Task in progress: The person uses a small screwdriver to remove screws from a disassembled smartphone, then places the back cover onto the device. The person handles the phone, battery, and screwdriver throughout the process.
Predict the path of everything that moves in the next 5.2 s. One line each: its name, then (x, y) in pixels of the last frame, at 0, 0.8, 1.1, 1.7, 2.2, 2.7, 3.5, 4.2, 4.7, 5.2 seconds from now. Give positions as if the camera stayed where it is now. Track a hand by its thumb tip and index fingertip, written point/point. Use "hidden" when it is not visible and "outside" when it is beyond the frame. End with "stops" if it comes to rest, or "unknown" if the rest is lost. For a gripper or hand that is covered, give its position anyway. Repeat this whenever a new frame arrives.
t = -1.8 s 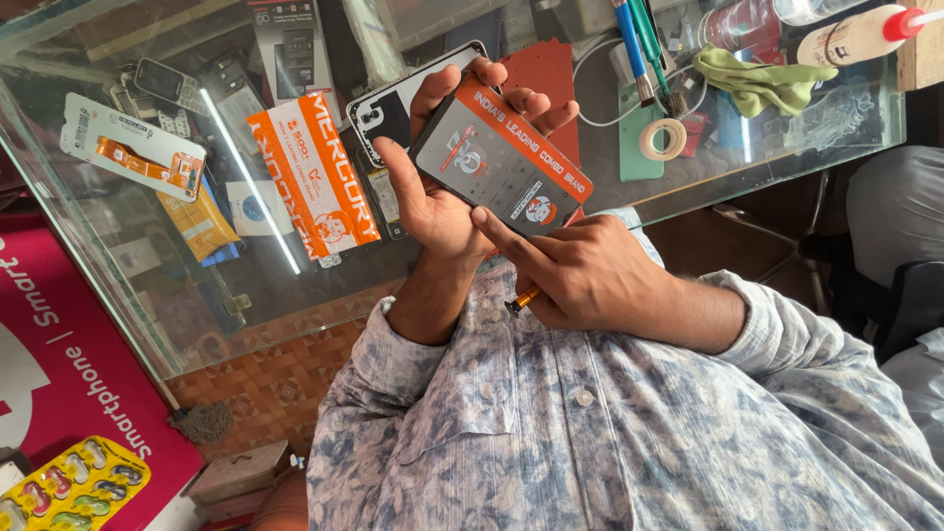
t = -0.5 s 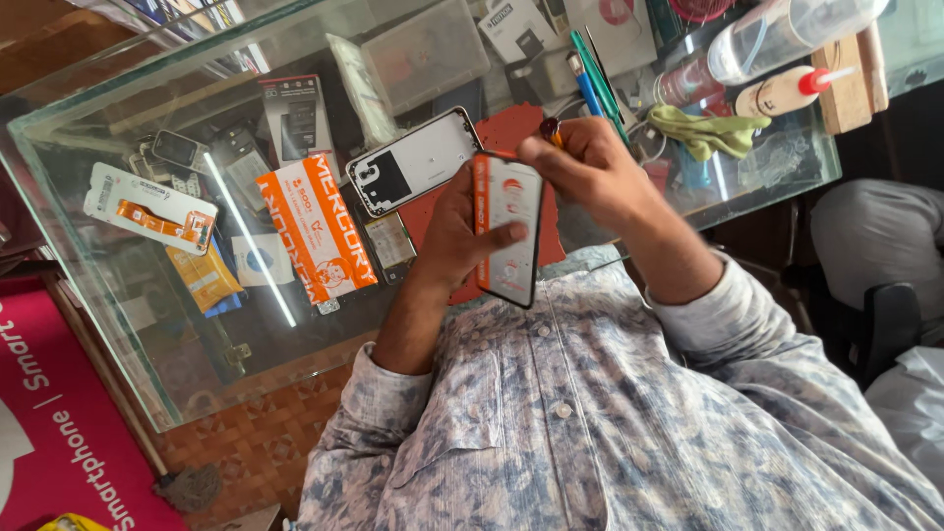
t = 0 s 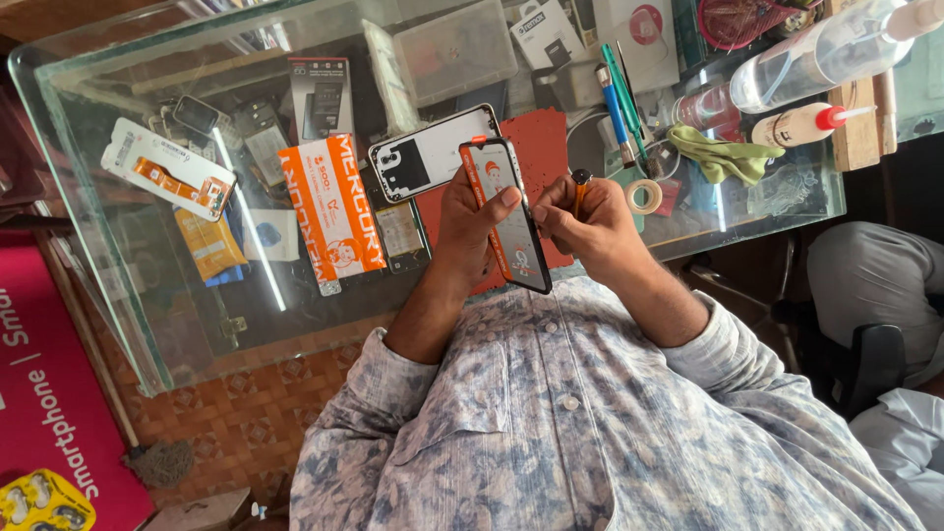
opened black smartphone with battery: (506, 215) (478, 229) (495, 233) (492, 228) (494, 204) stops
small orange screwdriver: (580, 193) (526, 261) (506, 289) (511, 280) (638, 195) (545, 253) (462, 217) (441, 224) (433, 232) (439, 235)
left hand: (512, 192)/(502, 168) (363, 201)/(425, 172) (422, 164)/(420, 157) (447, 150)/(439, 151) (466, 231)/(444, 219) (492, 260)/(453, 254) (438, 238)/(420, 219) (419, 257)/(405, 233) (462, 264)/(405, 216) (467, 255)/(407, 212)
right hand: (539, 212)/(544, 222) (520, 256)/(517, 237) (518, 264)/(512, 258) (523, 266)/(503, 247) (617, 192)/(648, 171) (526, 265)/(547, 245) (468, 218)/(474, 209) (453, 226)/(449, 222) (430, 243)/(433, 225) (423, 244)/(430, 222)

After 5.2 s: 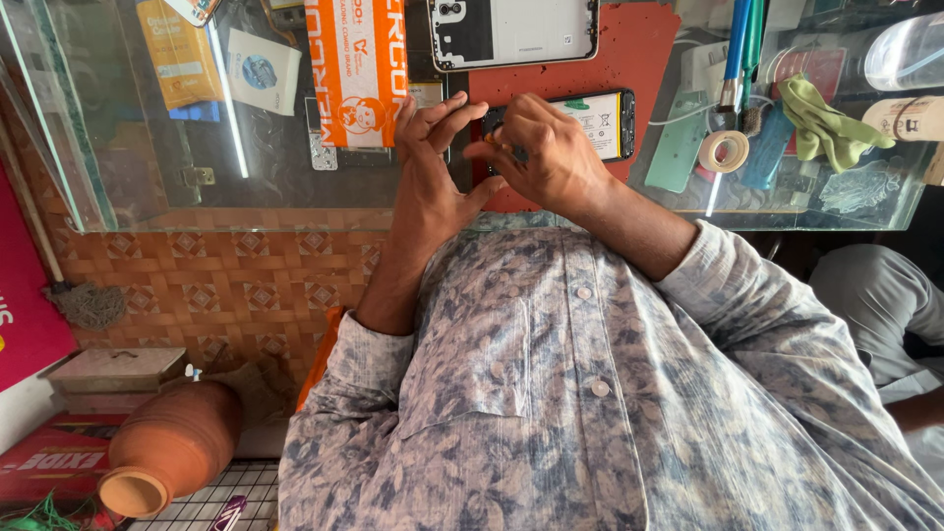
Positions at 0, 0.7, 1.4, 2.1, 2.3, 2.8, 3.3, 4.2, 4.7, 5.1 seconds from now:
small orange screwdriver: (501, 146) (497, 141) (517, 152) (703, 139) (710, 176) (740, 177) (711, 223) (687, 138) (674, 96) (673, 90)
white phone back cover: (513, 30) (513, 30) (513, 30) (502, 25) (493, 25) stops
left hand: (514, 179)/(468, 105) (503, 178)/(471, 109) (503, 201)/(448, 145) (551, 20)/(552, 6) outside (571, 17)/(561, 7) (598, 175)/(584, 141) (629, 138)/(624, 86) (603, 117)/(639, 62) (609, 124)/(629, 54)
right hand: (476, 152)/(497, 127) (479, 147)/(500, 128) (496, 157)/(511, 133) (669, 148)/(757, 142) (686, 180)/(769, 184) (701, 182)/(795, 204) (671, 212)/(773, 251) (669, 141)/(719, 144) (660, 113)/(712, 99) (650, 99)/(707, 90)

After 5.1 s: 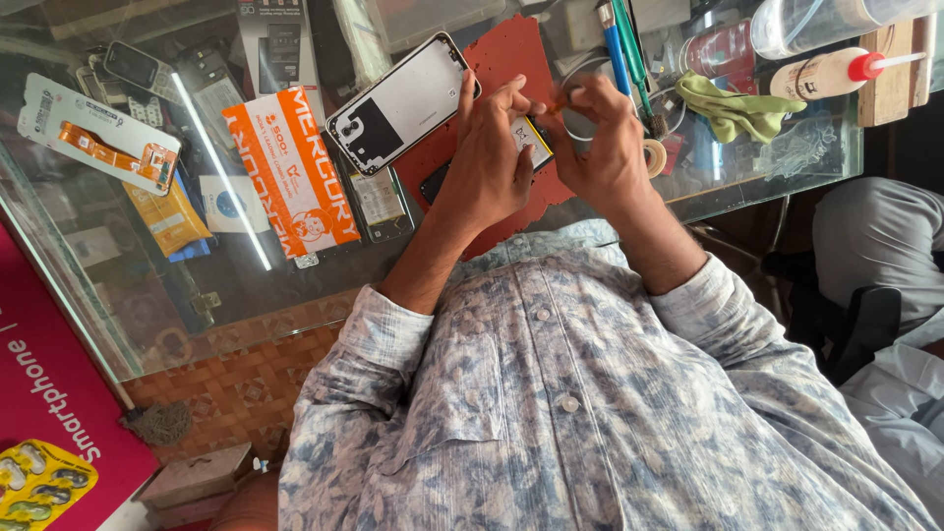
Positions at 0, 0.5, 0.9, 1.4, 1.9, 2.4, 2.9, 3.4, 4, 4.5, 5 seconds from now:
opened black smartphone with battery: (494, 158) (491, 153) (479, 144) stops
small orange screwdriver: (563, 103) (568, 104) (564, 97) (563, 93) (560, 86) (560, 82) (491, 225) (477, 235) (465, 183) (458, 186) (470, 188)
left hand: (530, 145)/(518, 84) (557, 170)/(524, 122) (454, 94)/(454, 84) (466, 76)/(459, 79) (448, 129)/(437, 125) (450, 220)/(404, 213) (465, 230)/(423, 222) (468, 229)/(428, 220) (443, 208)/(428, 187) (414, 188)/(406, 173) (466, 52)/(449, 49)
right hand: (551, 115)/(588, 96) (537, 102)/(591, 77) (557, 108)/(584, 80) (562, 108)/(583, 78) (557, 113)/(579, 81) (545, 85)/(577, 57) (478, 234)/(520, 217) (470, 239)/(486, 227) (475, 189)/(475, 175) (462, 197)/(471, 183) (464, 211)/(476, 196)

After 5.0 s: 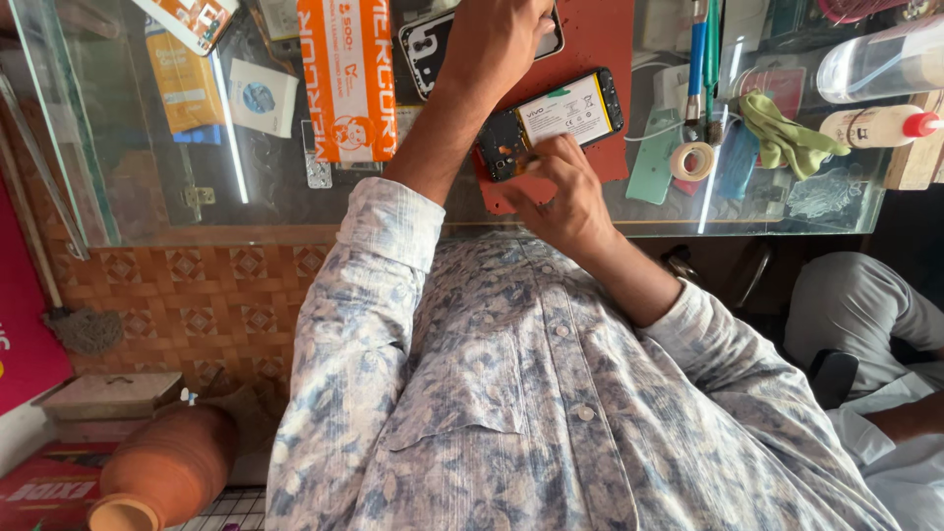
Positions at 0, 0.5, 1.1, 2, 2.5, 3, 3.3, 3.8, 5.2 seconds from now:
small orange screwdriver: (528, 161) (526, 169) (528, 152) (512, 177) (501, 146) (496, 144) (520, 119) (581, 137) (652, 198)
left hand: (559, 21)/(543, 12) (542, 17)/(534, 19) (461, 151)/(443, 137) (488, 176)/(455, 158) (475, 158)/(456, 131) (483, 161)/(451, 138) (497, 168)/(464, 129) (508, 192)/(501, 187) (549, 197)/(533, 180)
right hand: (512, 182)/(533, 171) (502, 176)/(530, 164) (516, 158)/(547, 143) (512, 177)/(534, 174) (506, 149)/(516, 142) (494, 147)/(510, 129) (512, 134)/(544, 110) (573, 143)/(633, 114) (630, 200)/(713, 206)

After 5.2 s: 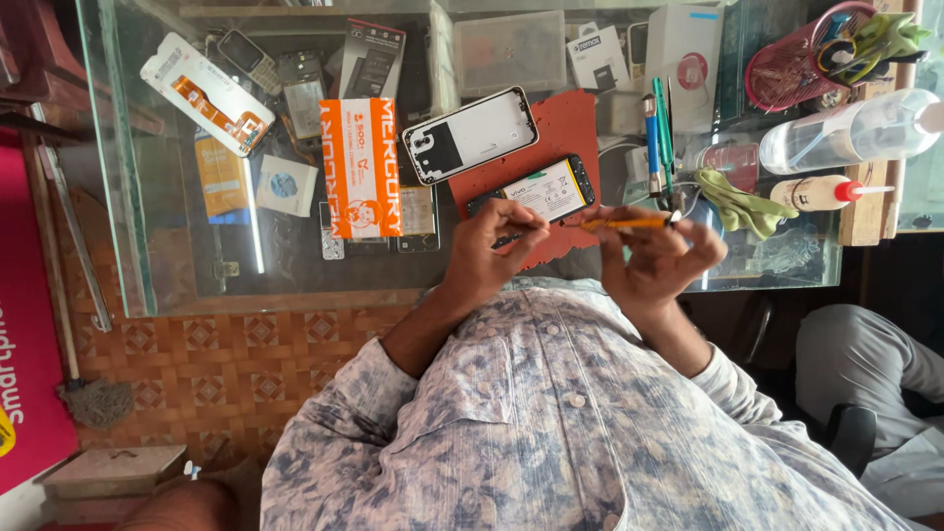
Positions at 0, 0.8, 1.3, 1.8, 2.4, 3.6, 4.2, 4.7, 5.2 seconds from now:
small orange screwdriver: (622, 224) (605, 250) (600, 219) (599, 150) (599, 152) (590, 138) (592, 143) (597, 133) (598, 132)
left hand: (540, 236)/(525, 222) (559, 241)/(536, 220) (569, 217)/(547, 197) (561, 178)/(562, 143) (558, 185)/(556, 150) (580, 213)/(570, 157) stops
right hand: (606, 230)/(671, 224) (582, 254)/(632, 262) (593, 220)/(623, 221) (597, 159)/(619, 146) (587, 150)/(618, 138) (586, 146)/(613, 123) (585, 148)/(617, 129) stops

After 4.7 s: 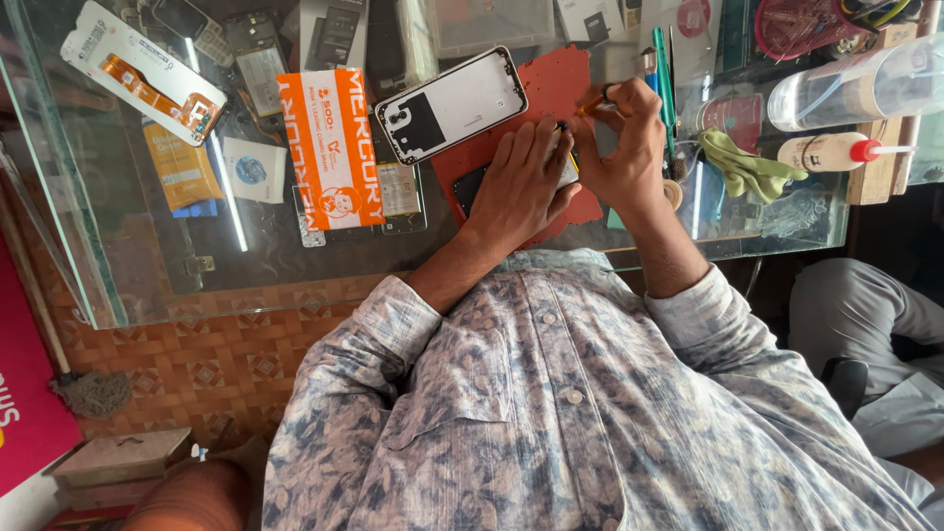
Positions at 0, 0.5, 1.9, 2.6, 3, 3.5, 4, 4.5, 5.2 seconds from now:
small orange screwdriver: (592, 102) (592, 101) (714, 168) (550, 252) (535, 258) (474, 200) (471, 190) (464, 192) (458, 195)
left hand: (577, 188)/(566, 128) (577, 187)/(566, 128) (472, 108)/(470, 113) (473, 240)/(443, 226) (484, 246)/(454, 232) (458, 209)/(433, 190) (453, 217)/(440, 190) (456, 216)/(437, 192) (467, 208)/(422, 173)
right hand: (585, 117)/(614, 95) (582, 118)/(618, 96) (679, 156)/(767, 164) (521, 245)/(594, 246) (507, 257)/(546, 246) (484, 200)/(488, 193) (481, 192)/(482, 184) (476, 194)/(479, 184) (461, 210)/(466, 201)

